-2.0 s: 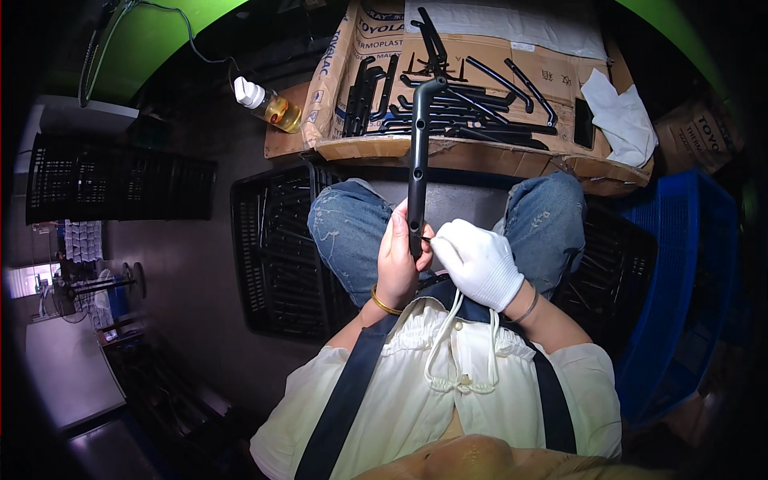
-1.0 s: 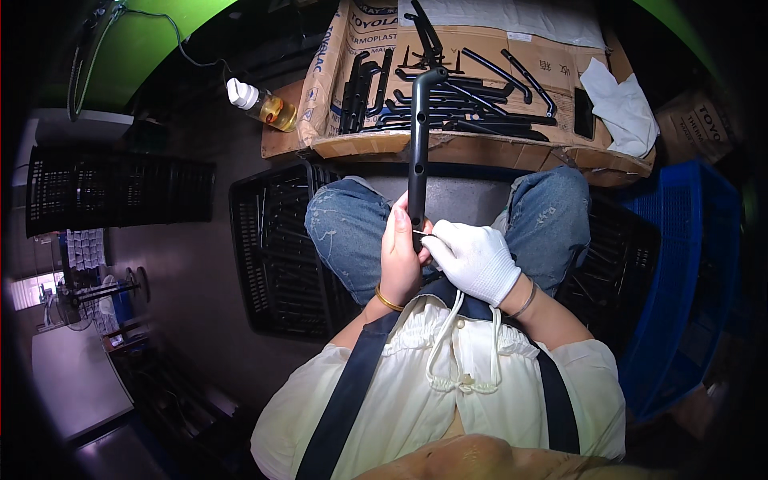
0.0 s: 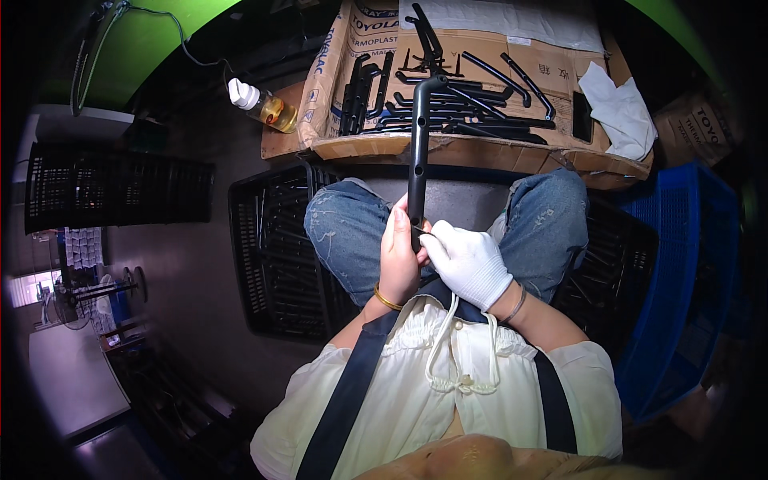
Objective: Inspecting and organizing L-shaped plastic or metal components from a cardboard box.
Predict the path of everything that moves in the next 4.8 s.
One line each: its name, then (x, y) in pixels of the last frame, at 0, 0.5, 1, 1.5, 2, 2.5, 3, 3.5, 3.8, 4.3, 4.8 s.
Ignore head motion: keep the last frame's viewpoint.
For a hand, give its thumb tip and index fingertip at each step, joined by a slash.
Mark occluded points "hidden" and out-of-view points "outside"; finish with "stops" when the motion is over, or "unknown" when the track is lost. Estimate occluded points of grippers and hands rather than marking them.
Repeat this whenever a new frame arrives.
black L-shaped plastic handle: (419, 161) (423, 162) (420, 161) (467, 202) (433, 212) (437, 214) (436, 218) (412, 208) (406, 208) (401, 210) (421, 216)
small trimming knife: (425, 232) (425, 236) (425, 234) (538, 143) (497, 180) (448, 220) (446, 223) (439, 205) (413, 215) (414, 218) (472, 217)
left hand: (397, 209)/(416, 192) (400, 210)/(419, 192) (401, 211)/(419, 193) (428, 256)/(452, 241) (440, 223)/(442, 194) (436, 217)/(450, 210) (439, 223)/(441, 219) (402, 191)/(410, 190) (401, 215)/(410, 210) (408, 218)/(405, 214) (410, 239)/(417, 229)
right hand: (426, 246)/(434, 242) (430, 244)/(435, 241) (429, 246)/(436, 241) (513, 139)/(513, 132) (444, 208)/(440, 210) (458, 228)/(455, 218) (452, 232)/(456, 227) (446, 212)/(438, 209) (418, 232)/(416, 220) (423, 233)/(420, 229) (438, 233)/(435, 238)

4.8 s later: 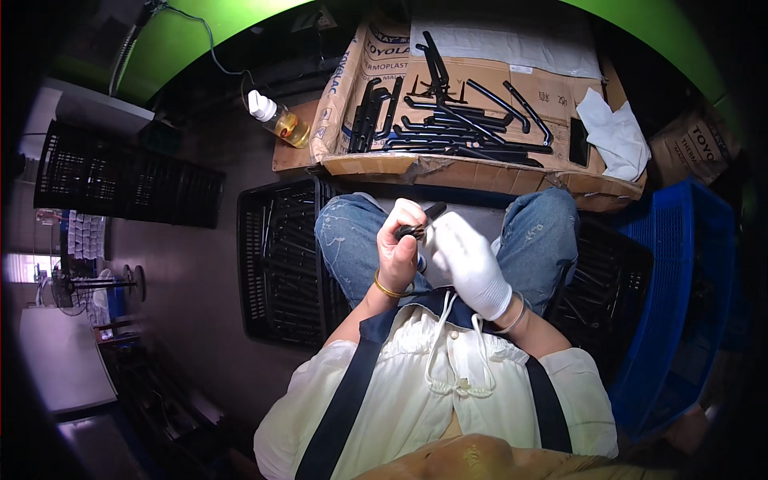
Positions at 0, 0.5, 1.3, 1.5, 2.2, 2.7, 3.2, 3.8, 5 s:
black L-shaped plastic handle: (419, 222) (482, 232) (487, 214) (480, 214) (400, 216) (459, 185) hidden hidden hidden
black L-shaped plastic handle: (473, 125) (473, 125) (473, 125) (473, 125) (473, 125) (473, 125) (473, 125) (472, 137) (396, 148)
small trimming knife: (467, 227) (518, 228) hidden hidden hidden hidden hidden hidden (466, 206)
left hand: (408, 240)/(415, 236) (430, 197)/(464, 220) (492, 206)/(491, 183) (481, 209)/(486, 189) (388, 202)/(392, 186) (454, 204)/(456, 183) (489, 169)/(483, 149) (475, 136)/(477, 134) (434, 172)/(427, 154)
right hand: (434, 237)/(431, 243) (504, 220)/(497, 228) (490, 236)/(486, 245) (481, 235)/(475, 239) (420, 250)/(420, 259) (474, 228)/(469, 244) (620, 286)/(614, 283) (615, 299)/(612, 300) (451, 207)/(449, 204)

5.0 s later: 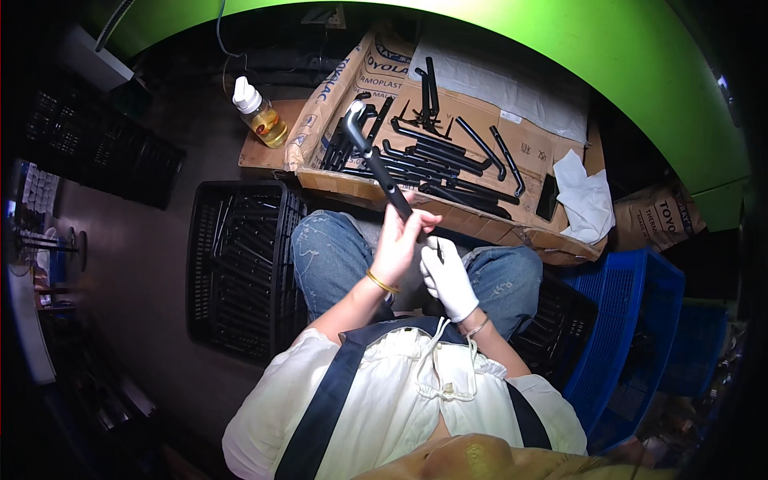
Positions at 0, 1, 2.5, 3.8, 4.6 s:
black L-shaped plastic handle: (388, 184) (456, 220) (419, 190) (415, 196) (427, 200)
small trimming knife: (439, 251) (428, 267) (416, 265) (407, 271) (432, 256)
left hand: (417, 214)/(412, 193) (416, 232)/(440, 230) (398, 228)/(421, 222) (388, 234)/(416, 228) (393, 231)/(421, 222)
right hand: (425, 250)/(422, 245) (436, 293)/(437, 275) (418, 273)/(424, 272) (409, 279)/(414, 278) (411, 258)/(425, 250)

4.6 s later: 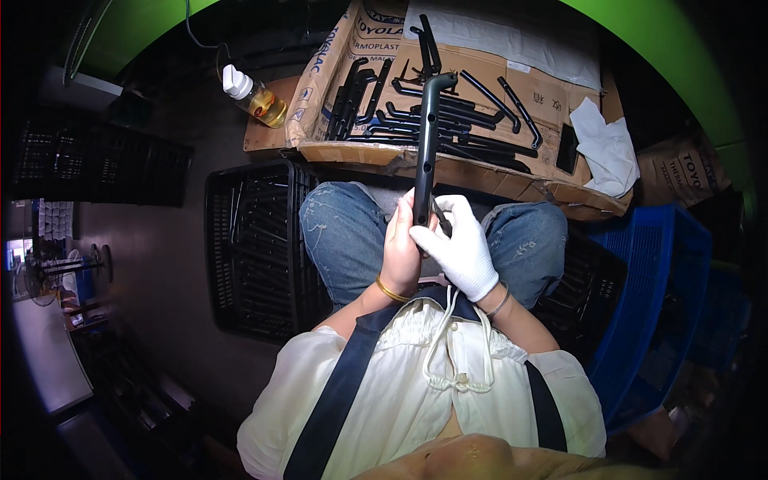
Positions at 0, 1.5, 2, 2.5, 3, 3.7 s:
black L-shaped plastic handle: (426, 158) (443, 159) (446, 159) (439, 160) (452, 181) (426, 215)
small trimming knife: (442, 220) (442, 216) (441, 218) (438, 217) (493, 187) (451, 197)
left hand: (397, 196)/(428, 184) (433, 216)/(435, 189) (434, 219)/(433, 190) (431, 217)/(429, 191) (430, 221)/(435, 210) (429, 218)/(438, 192)
right hand: (419, 223)/(434, 213) (445, 230)/(447, 229) (444, 231)/(445, 232) (440, 235)/(441, 233) (477, 188)/(490, 176) (446, 213)/(440, 210)

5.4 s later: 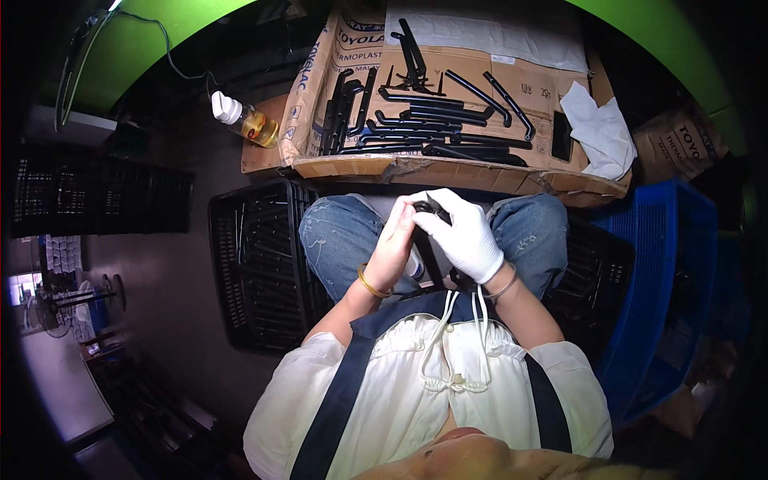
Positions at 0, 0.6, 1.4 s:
black L-shaped plastic handle: (424, 240) (412, 231) (402, 218)
small trimming knife: (439, 212) (413, 244) (444, 213)
left hand: (412, 211)/(430, 199) (402, 249)/(408, 241) (400, 249)/(403, 242)
right hand: (419, 216)/(420, 198) (420, 255)/(420, 252) (447, 228)/(445, 228)

